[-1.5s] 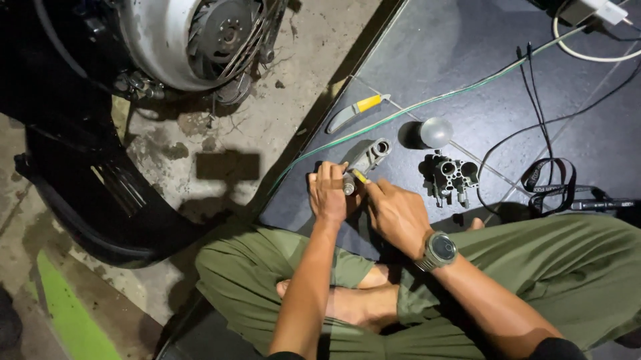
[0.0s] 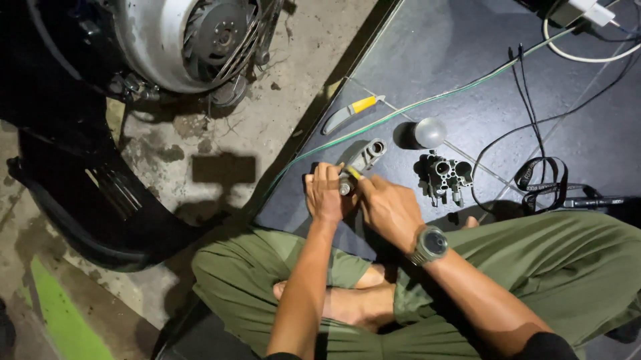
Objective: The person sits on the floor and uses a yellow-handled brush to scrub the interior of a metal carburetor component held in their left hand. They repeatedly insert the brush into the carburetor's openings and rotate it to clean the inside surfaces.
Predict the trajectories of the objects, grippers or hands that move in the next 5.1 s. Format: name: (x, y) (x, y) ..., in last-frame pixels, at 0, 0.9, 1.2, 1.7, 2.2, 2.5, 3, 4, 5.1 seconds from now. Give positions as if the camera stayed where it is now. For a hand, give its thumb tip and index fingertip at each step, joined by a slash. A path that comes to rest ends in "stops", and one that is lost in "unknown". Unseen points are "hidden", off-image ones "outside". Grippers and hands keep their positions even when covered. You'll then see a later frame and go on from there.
yellow-handled brush: (358, 176) (355, 177) (355, 171) (367, 184) (360, 185) (367, 172) (364, 168) (363, 171) (367, 166)
left hand: (353, 177)/(341, 172) (341, 169)/(341, 172) (346, 172)/(341, 174) (341, 170)/(341, 173) (343, 166)/(339, 173) (360, 176)/(343, 172) (351, 171)/(341, 172) (353, 178)/(343, 172) (356, 176)/(344, 171)
right hand: (365, 199)/(364, 190) (362, 199)/(361, 193) (359, 192)/(361, 185) (375, 207)/(373, 196) (368, 208)/(368, 197) (373, 196)/(373, 185) (370, 190)/(375, 188) (364, 185)/(365, 181) (369, 180)/(372, 177)

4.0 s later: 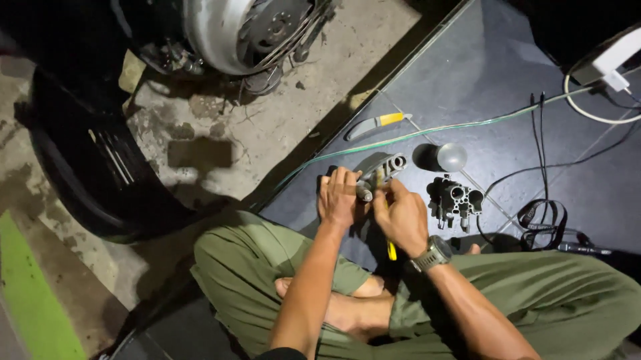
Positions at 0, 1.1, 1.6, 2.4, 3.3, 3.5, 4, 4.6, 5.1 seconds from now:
yellow-handled brush: (381, 182) (385, 179) (384, 177) (382, 197) (382, 180) (380, 177) (379, 180) stops
right hand: (380, 196)/(380, 193) (385, 192)/(387, 190) (384, 190)/(387, 187) (387, 219)/(386, 209) (388, 199)/(386, 191) (386, 199)/(382, 192) stops

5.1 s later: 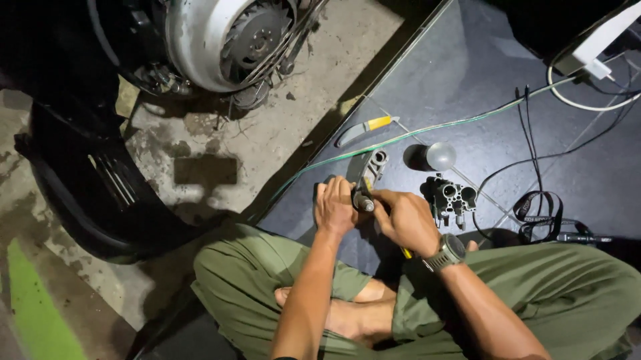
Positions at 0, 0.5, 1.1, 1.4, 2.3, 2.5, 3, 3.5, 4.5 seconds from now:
yellow-handled brush: (371, 187) (371, 188) (372, 181) (375, 178) (388, 182) (388, 180) (380, 191) (387, 180) (381, 191)
left hand: (354, 186)/(351, 193) (355, 186)/(351, 191) (355, 184)/(351, 192) (358, 184)/(352, 193) (368, 201)/(353, 190) (365, 199)/(352, 190) (370, 198)/(353, 191) (375, 198)/(352, 192) (376, 199)/(352, 191)
right hand: (375, 203)/(371, 196) (374, 205)/(373, 199) (379, 201)/(382, 201) (381, 196)/(385, 197) (401, 197)/(403, 197) (397, 197)/(403, 194) (394, 203)/(397, 200) (397, 194)/(403, 188) (393, 203)/(399, 200)

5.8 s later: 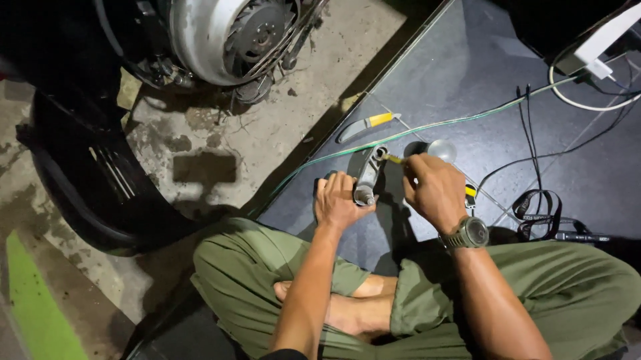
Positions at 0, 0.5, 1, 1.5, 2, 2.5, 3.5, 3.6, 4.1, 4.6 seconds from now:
yellow-handled brush: (397, 160) (389, 171) (397, 162) (397, 152) (387, 160) (394, 160) (397, 154) (387, 160) (393, 143) (401, 136)
left hand: (379, 201)/(353, 185) (378, 202)/(354, 180) (379, 200)/(360, 162) stops
right hand: (405, 175)/(412, 178) (398, 183)/(402, 179) (409, 176)/(408, 170) (410, 162)/(411, 162) (395, 167)/(402, 167) (404, 167)/(411, 165) (410, 163)/(411, 157) (400, 168)/(402, 162) (406, 152)/(409, 151) (413, 150)/(410, 143)

